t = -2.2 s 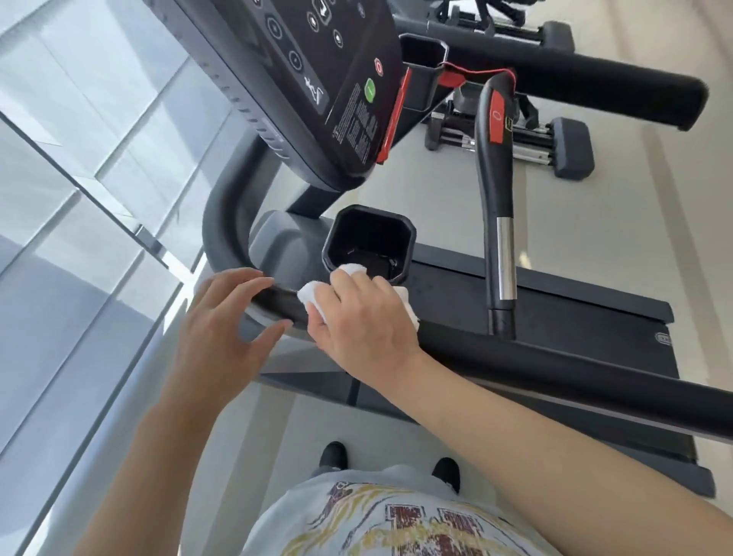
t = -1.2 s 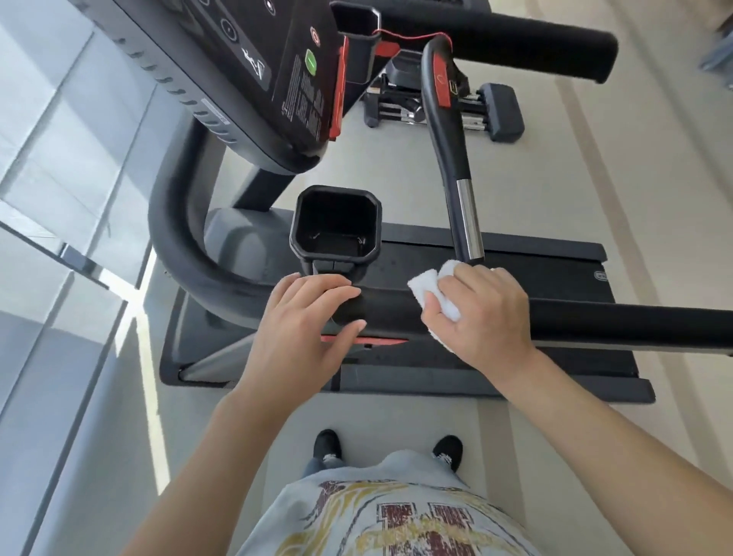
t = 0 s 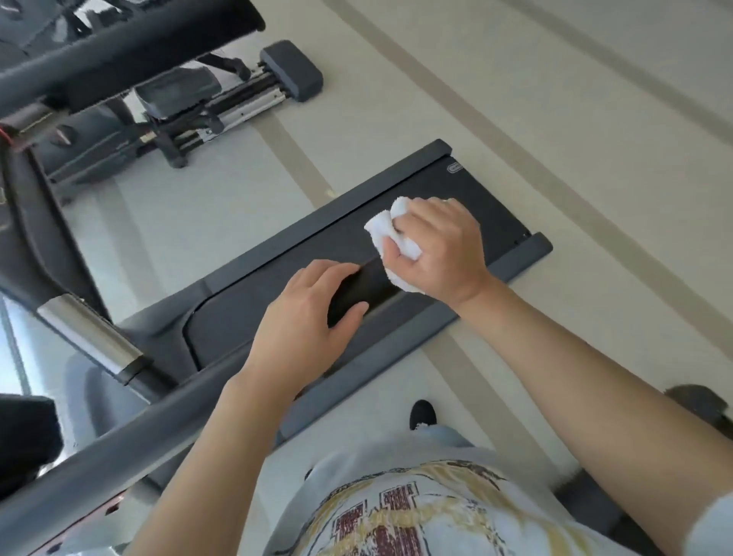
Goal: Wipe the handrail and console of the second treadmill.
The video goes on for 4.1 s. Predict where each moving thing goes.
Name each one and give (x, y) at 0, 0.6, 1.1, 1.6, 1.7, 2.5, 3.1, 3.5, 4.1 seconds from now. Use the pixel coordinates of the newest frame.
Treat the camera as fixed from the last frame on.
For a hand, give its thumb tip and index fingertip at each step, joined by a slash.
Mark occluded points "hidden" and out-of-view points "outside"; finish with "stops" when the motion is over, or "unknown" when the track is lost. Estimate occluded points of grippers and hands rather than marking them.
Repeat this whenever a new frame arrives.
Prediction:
white cleaning cloth: (392, 234) (407, 270) (395, 309) (338, 349) (289, 386) (70, 441) (91, 448) outside outside
left hand: (360, 302)/(356, 268) (366, 295)/(354, 266) (359, 303)/(354, 268) (260, 383)/(269, 333) (224, 410)/(235, 357) (90, 498)/(79, 457) outside outside outside
right hand: (395, 220)/(410, 230) (406, 278)/(418, 273) (397, 299)/(410, 299) (368, 326)/(364, 345) (315, 362)/(311, 382) (77, 438)/(94, 441) (94, 433)/(104, 443) outside outside

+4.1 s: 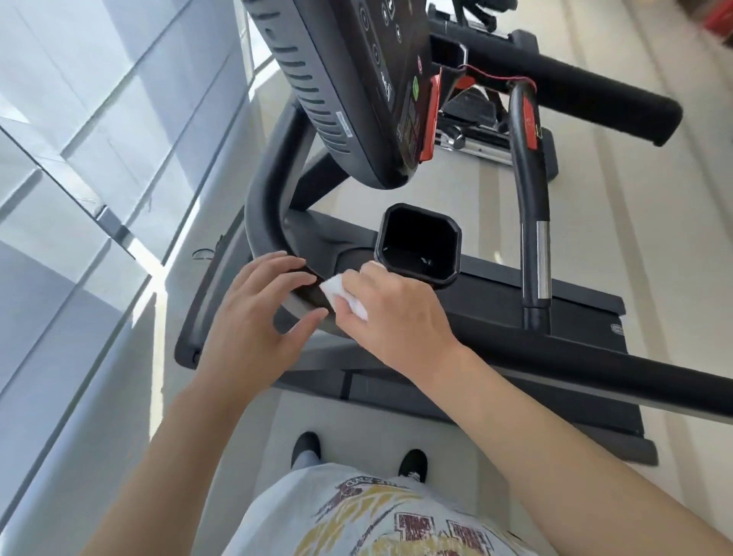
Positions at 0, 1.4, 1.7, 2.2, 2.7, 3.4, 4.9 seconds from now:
white cleaning cloth: (342, 293) (387, 211) (384, 262) (402, 250) (450, 280) (437, 216) (446, 297)
left hand: (320, 311)/(311, 284) (367, 270)/(363, 287) (365, 271)/(359, 291) (366, 276)/(359, 291) (368, 273)/(362, 291) stops
right hand: (350, 285)/(359, 296) (383, 195)/(393, 205) (380, 257)/(394, 264) (395, 244)/(414, 255) (454, 279)/(471, 289) (447, 192)/(447, 207) (445, 298)/(458, 305)

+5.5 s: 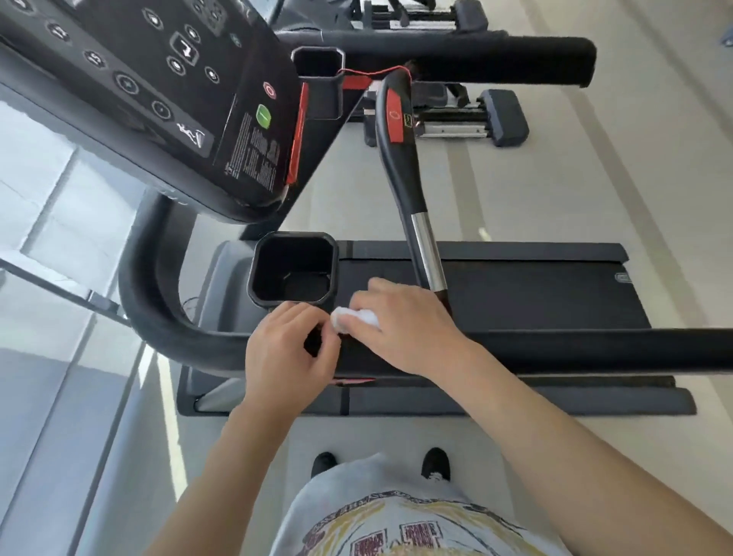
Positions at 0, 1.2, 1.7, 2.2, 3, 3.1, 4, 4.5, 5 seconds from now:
white cleaning cloth: (354, 319) (456, 320) (452, 251) (408, 260) (372, 130) (378, 145) (411, 206) (419, 226) (426, 251)
left hand: (326, 320)/(326, 332) (393, 318)/(383, 345) (385, 283)/(388, 287) (361, 239)/(368, 246) (362, 239)/(365, 253) (360, 238)/(365, 252) (371, 259)/(376, 264) (377, 272)/(384, 277) (379, 287)/(386, 291)
right hand: (341, 312)/(362, 323) (452, 321)/(480, 332) (442, 254)/(449, 251) (405, 266)/(414, 259) (364, 111)/(373, 115) (371, 134)/(382, 133) (411, 168)/(421, 175) (419, 182)/(433, 197) (415, 211)/(433, 216)

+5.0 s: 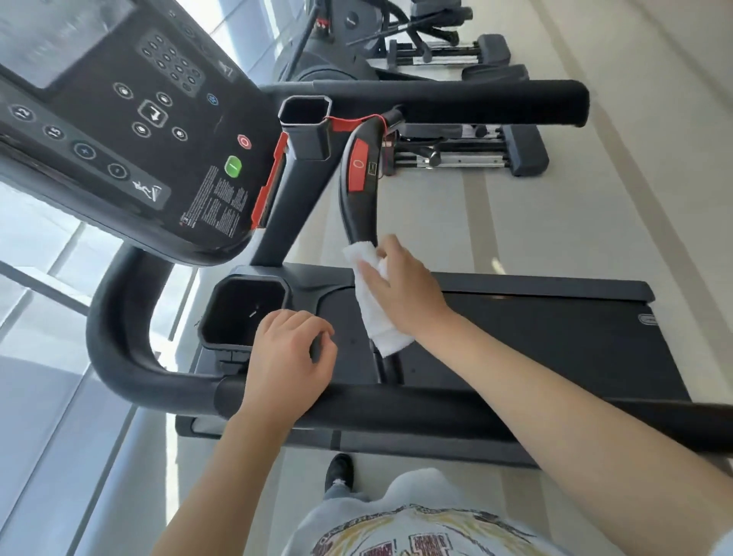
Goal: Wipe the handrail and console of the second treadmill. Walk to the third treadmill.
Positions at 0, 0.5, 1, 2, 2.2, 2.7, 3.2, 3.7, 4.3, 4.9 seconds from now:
white cleaning cloth: (372, 300) (502, 376) (384, 383) (236, 400) (313, 404) (480, 409) outside outside outside hidden
left hand: (319, 336)/(327, 339) (342, 361)/(348, 369) (330, 379)/(335, 390) (201, 401)/(222, 390) (255, 406)/(274, 392) (408, 420)/(420, 396) (614, 457)/(630, 435) outside outside unknown
right hand: (361, 260)/(381, 265) (500, 370)/(513, 380) (377, 373)/(404, 384) (234, 392)/(240, 405) (309, 390)/(322, 410) (482, 393)/(496, 414) outside outside outside unknown

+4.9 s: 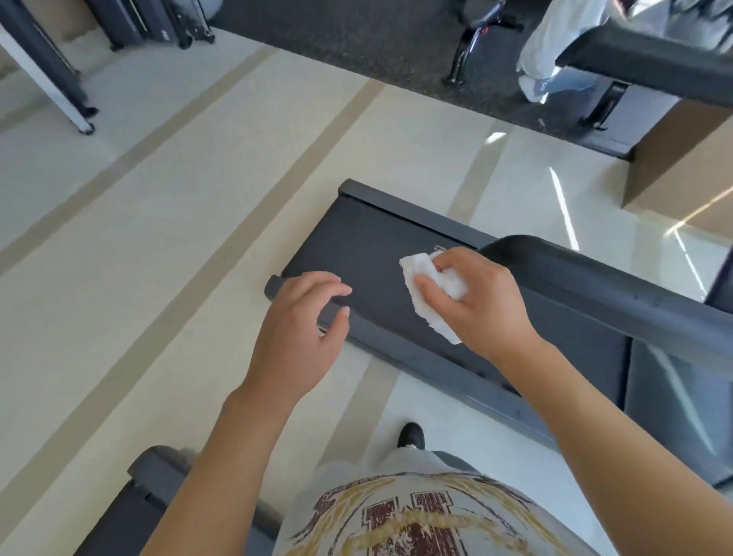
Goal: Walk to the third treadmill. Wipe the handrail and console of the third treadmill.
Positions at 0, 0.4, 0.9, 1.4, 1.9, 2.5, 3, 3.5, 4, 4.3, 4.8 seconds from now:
white cleaning cloth: (431, 289) (581, 250) (568, 249) (470, 240) (470, 239) (579, 260) (561, 261) (634, 278) (666, 290) (649, 275) (660, 293)
left hand: (339, 312)/(346, 295) (463, 275)/(471, 256) (501, 262)/(506, 232) (473, 267)/(478, 248) (478, 266)/(489, 239) (515, 263)/(521, 238) (543, 260)/(541, 236) (548, 231)/(554, 247) (559, 235)/(564, 252) (561, 240)/(566, 257) (583, 259)/(596, 263)
right hand: (421, 269)/(444, 299) (572, 234)/(586, 232) (568, 231)/(576, 246) (467, 235)/(470, 238) (470, 239)/(472, 243) (580, 234)/(599, 262) (555, 229)/(579, 253) (649, 262)/(666, 287) (690, 274)/(697, 300) (680, 264)/(673, 290) (698, 288)/(688, 307)

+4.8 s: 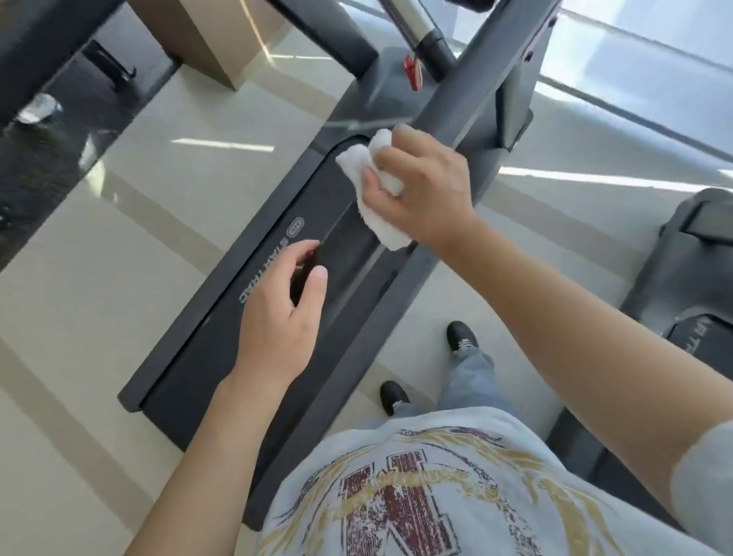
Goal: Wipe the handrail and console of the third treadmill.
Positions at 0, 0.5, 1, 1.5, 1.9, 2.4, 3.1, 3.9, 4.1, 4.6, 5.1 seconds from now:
white cleaning cloth: (373, 193) (348, 247) (394, 181) (339, 254) (332, 259) (396, 177) (397, 173) (331, 279) (352, 239) (424, 129) (513, 3)
left hand: (316, 267)/(322, 245) (298, 264)/(308, 252) (264, 276)/(292, 281) (258, 299)/(282, 296) (261, 298)/(282, 294) (263, 304)/(281, 294) (270, 288)/(288, 283) (263, 289)/(271, 278) (285, 257)/(302, 262) (379, 140)/(393, 175) (448, 61)/(451, 79)
right hand: (377, 158)/(394, 172) (308, 209)/(343, 219) (342, 170)/(379, 160) (283, 251)/(316, 233) (285, 241)/(316, 236) (343, 175)/(381, 163) (346, 172)/(383, 165) (266, 273)/(307, 268) (303, 223)/(342, 219) (400, 102)/(431, 102) outside

